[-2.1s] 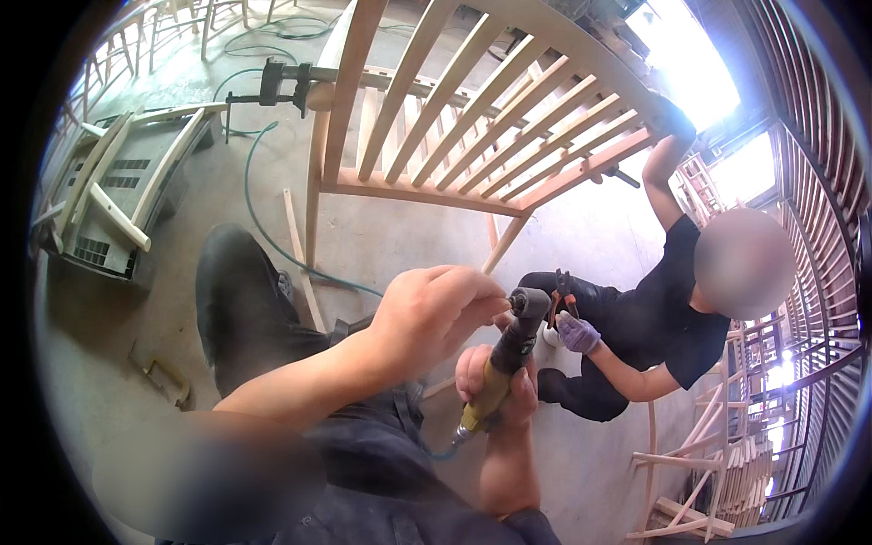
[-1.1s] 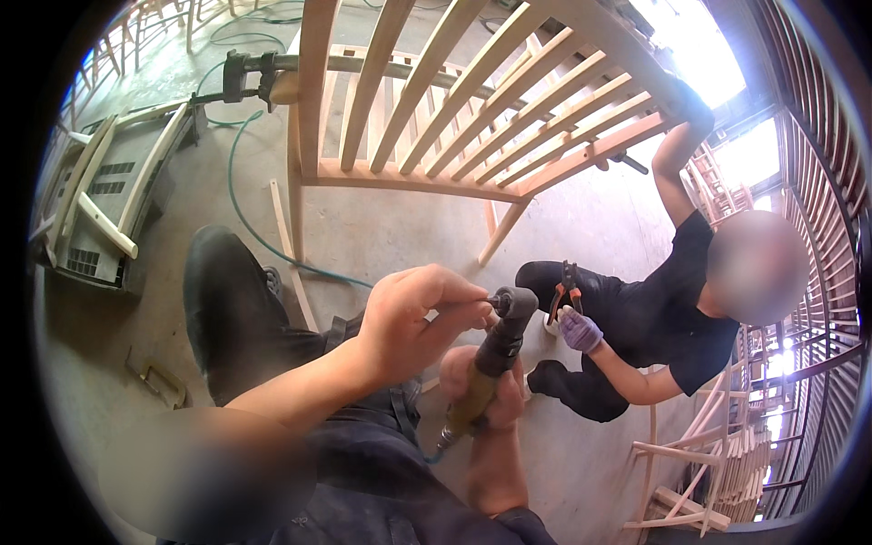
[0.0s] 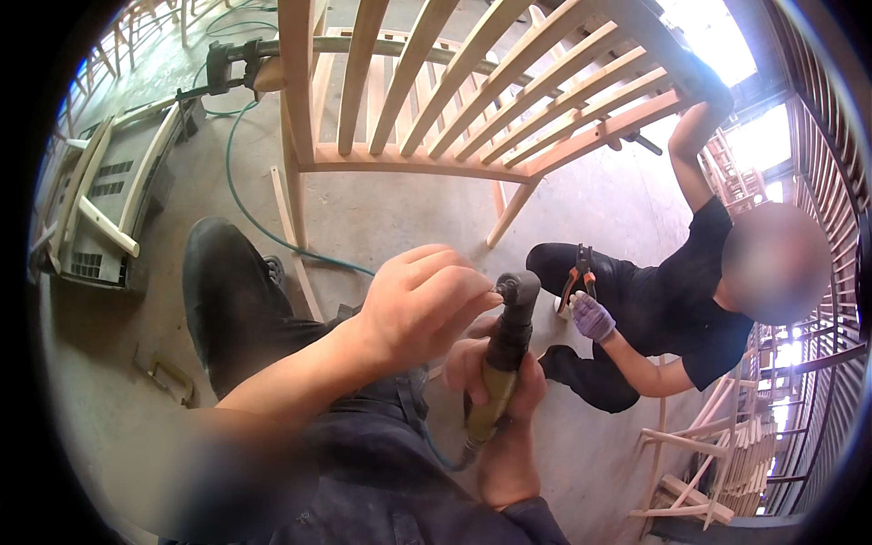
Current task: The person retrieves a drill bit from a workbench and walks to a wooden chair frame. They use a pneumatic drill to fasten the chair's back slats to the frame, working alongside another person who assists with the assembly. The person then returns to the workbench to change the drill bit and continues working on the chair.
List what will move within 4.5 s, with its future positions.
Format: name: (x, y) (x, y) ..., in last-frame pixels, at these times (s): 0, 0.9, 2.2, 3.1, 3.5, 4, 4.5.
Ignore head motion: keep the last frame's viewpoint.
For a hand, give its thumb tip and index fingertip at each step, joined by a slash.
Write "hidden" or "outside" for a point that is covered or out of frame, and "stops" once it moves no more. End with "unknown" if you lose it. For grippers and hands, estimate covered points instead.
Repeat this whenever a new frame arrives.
yellow and black pneumatic angle drill: (500, 368) (495, 361) (394, 233) (317, 151) (315, 151) (315, 147) (327, 150)
small dark drill bit: (497, 294) (499, 286) (384, 151) (316, 80) stops
left hand: (489, 295)/(481, 285) (483, 299)/(482, 282) (372, 148)/(379, 144) (304, 108)/(318, 101) (300, 108)/(318, 103) (292, 110)/(305, 111) (303, 170)/(329, 211)
right hand: (540, 360)/(468, 329) (526, 336)/(479, 331) (415, 204)/(370, 207) (326, 122)/(308, 132) (322, 125)/(304, 132) (313, 122)/(304, 133) (307, 134)/(323, 149)

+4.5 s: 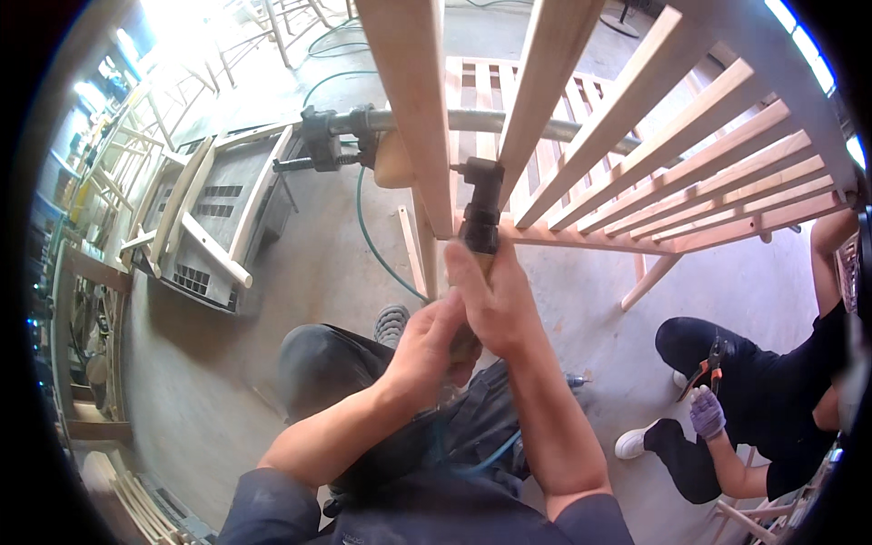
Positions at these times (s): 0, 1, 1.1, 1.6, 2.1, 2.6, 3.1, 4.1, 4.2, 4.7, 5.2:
yellow and black pneumatic angle drill: (476, 259) (474, 254) (474, 253) (481, 244) (474, 249) (472, 248) (456, 262) (436, 307) (436, 310) (431, 313) (435, 273)
small dark drill bit: (455, 168) (456, 167) (458, 163) (452, 161) (449, 164) (445, 163) (437, 169) hidden hidden hidden (390, 182)
left hand: (448, 285)/(476, 324) (461, 23)/(465, 79) (476, 11)/(471, 71) (448, 15)/(458, 62) (444, 7)/(453, 49) (459, 46)/(436, 55) (431, 221)/(425, 222) (466, 278)/(448, 254) (465, 282)/(448, 257) (448, 298)/(436, 258) (472, 261)/(424, 213)
right hand: (452, 249)/(468, 249) (439, 280)/(453, 268) (444, 279)/(458, 267) (453, 278)/(466, 271) (453, 278)/(471, 270) (450, 274)/(467, 255) (431, 268)/(456, 251) (400, 339)/(415, 307) (400, 339)/(415, 309) (402, 345)/(419, 301) (421, 312)/(409, 255)

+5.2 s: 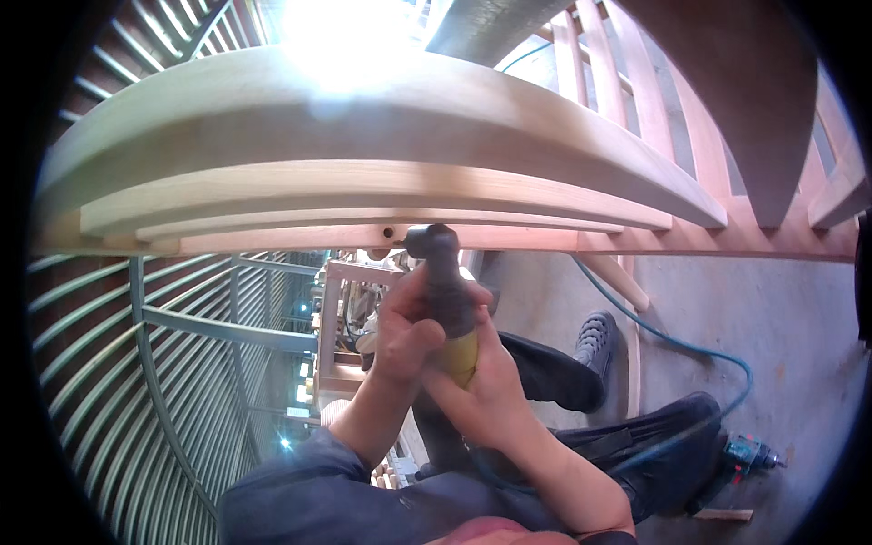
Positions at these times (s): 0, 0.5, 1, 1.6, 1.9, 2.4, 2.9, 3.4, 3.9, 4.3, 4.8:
yellow and black pneumatic angle drill: (454, 327) (455, 321) (452, 321) (481, 313) (481, 317) (479, 321) (482, 396) (545, 380) (543, 383) (522, 389) (551, 382)
small dark drill bit: (399, 243) (427, 223) (433, 220) (445, 209) (447, 210) (451, 206) (490, 276) (492, 404) (483, 421) (544, 350) (572, 386)
teal air hose: (674, 342) (674, 342) (674, 342) (674, 342) (674, 342) (674, 342) (674, 342) (571, 301) (567, 304) (566, 292) (567, 291)
left hand: (432, 332)/(458, 256) (423, 312)/(469, 261) (419, 294)/(481, 262) (450, 286)/(503, 248) (454, 286)/(503, 255) (451, 296)/(501, 259) (459, 357)/(521, 377) (548, 405)/(545, 366) (541, 417)/(541, 375) (538, 390)/(549, 364) (577, 416)/(565, 396)
right hand: (429, 365)/(465, 298) (419, 360)/(464, 300) (425, 348)/(465, 302) (459, 344)/(495, 291) (461, 347)/(494, 296) (459, 348)/(496, 304) (472, 432)/(483, 383) (502, 410)/(482, 407) (493, 435)/(476, 436) outside/(697, 542) unknown

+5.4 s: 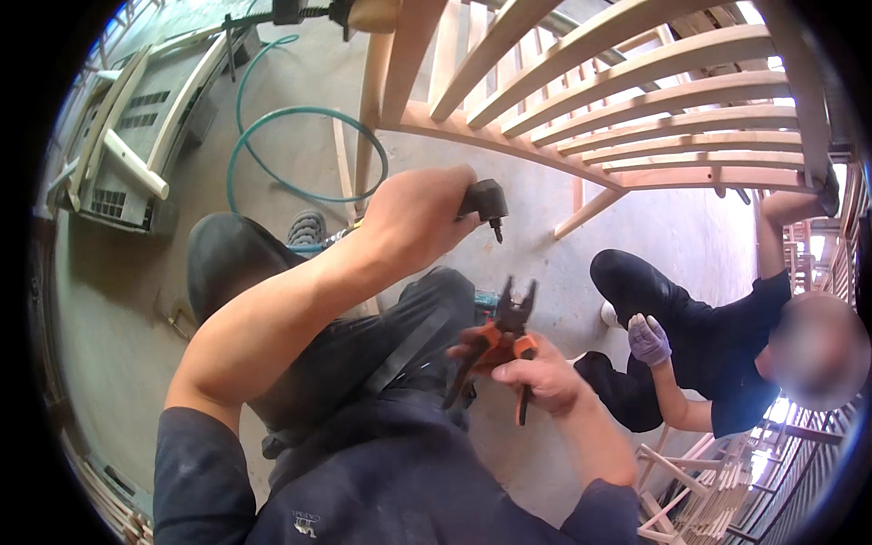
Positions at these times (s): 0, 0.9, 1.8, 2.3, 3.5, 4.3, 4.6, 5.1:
yellow and black pneumatic angle drill: (471, 202) (457, 224) (408, 180) (425, 277) (417, 265) (424, 260) (419, 275) (315, 253)
small dark drill bit: (499, 234) (477, 254) (477, 293) (479, 294) (485, 257) (489, 260) hidden hidden
orange-handled pliers: (504, 338) (475, 327) (477, 356) (471, 353) (485, 408) (482, 416) hidden hidden
teal air hose: (252, 129) (253, 121) (239, 63) (340, 144) (340, 166) (335, 167) (269, 209) (137, 231)
left hand: (471, 218)/(459, 196) (446, 237)/(442, 216) (415, 194)/(404, 189) (485, 291)/(477, 280) (488, 243)/(471, 248) (495, 246)/(478, 250) (461, 291)/(443, 290) (341, 264)/(331, 277)
right hand: (505, 376)/(471, 333) (472, 362)/(437, 326) (459, 386)/(450, 365) (460, 388)/(448, 366) (472, 410)/(487, 412) (481, 301)/(493, 291) (447, 293)/(463, 283) (389, 254)/(379, 238)

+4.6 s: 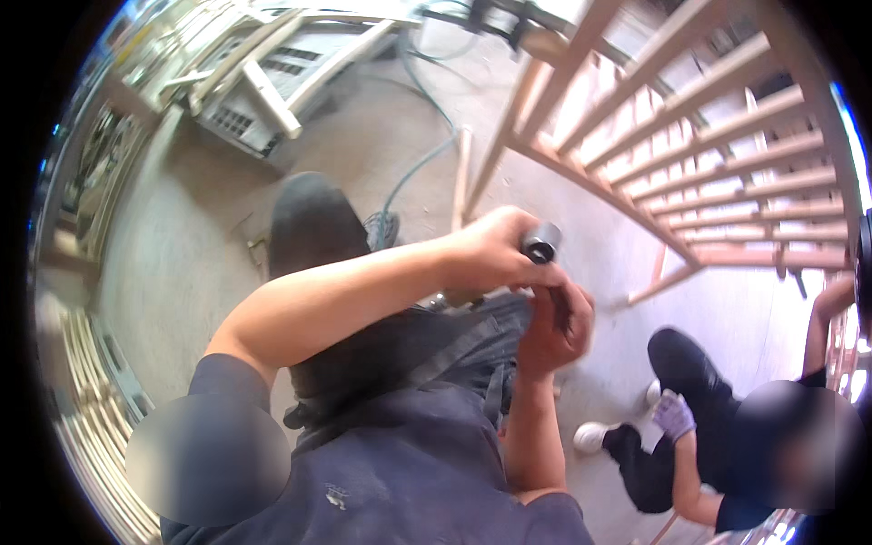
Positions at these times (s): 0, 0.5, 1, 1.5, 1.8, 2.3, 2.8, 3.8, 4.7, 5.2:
yellow and black pneumatic angle drill: (525, 253) (452, 200) (399, 119) (301, 141) (171, 68) hidden hidden hidden outside outside
teal air hose: (429, 153) (322, 122) (316, 80) (310, 30) outside hidden hidden hidden outside outside
left hand: (555, 275)/(539, 274) (474, 212)/(457, 224) (412, 114)/(408, 133) (314, 105)/(318, 111) (184, 61)/(183, 71) unknown
right hand: (538, 284)/(554, 278) (511, 222)/(503, 212) (464, 122)/(455, 124) (325, 95)/(326, 101) (276, 46)/(276, 64) unknown

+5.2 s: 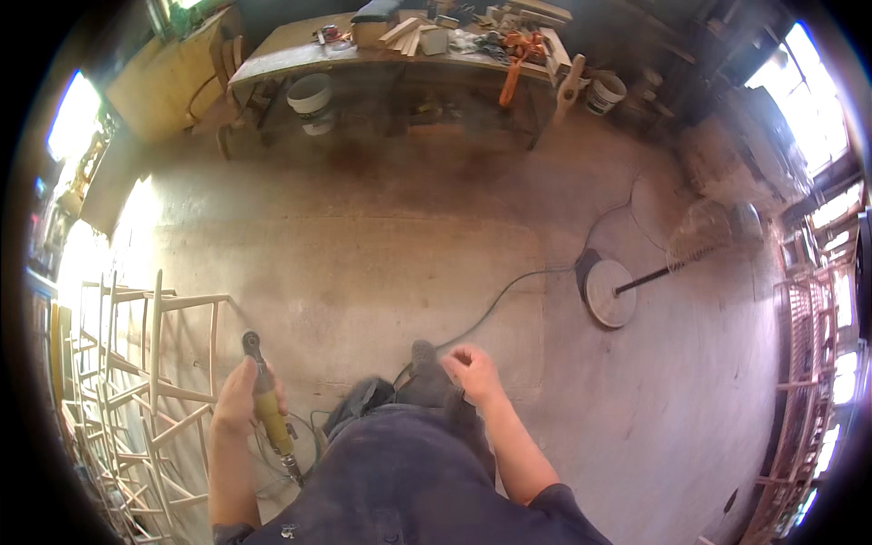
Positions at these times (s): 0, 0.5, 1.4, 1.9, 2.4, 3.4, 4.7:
yellow and black pneumatic angle drill: (267, 401) (326, 157) (366, 32) (348, 24) (351, 19) (401, 5) (404, 7)
teal air hose: (456, 338) (230, 196) (287, 25) hidden hidden hidden hidden
left hand: (244, 356)/(267, 374) (325, 134)/(348, 140) (371, 22)/(376, 31) (354, 16)/(360, 24) (358, 13)/(364, 20) (401, 3)/(402, 14) (403, 5)/(406, 15)
right hand: (444, 362)/(448, 364) (419, 137)/(417, 138) (383, 19)/(381, 15) (365, 11)/(363, 5) (368, 9)/(368, 3) (408, 3)/(408, 0) (411, 4)/(411, 2)

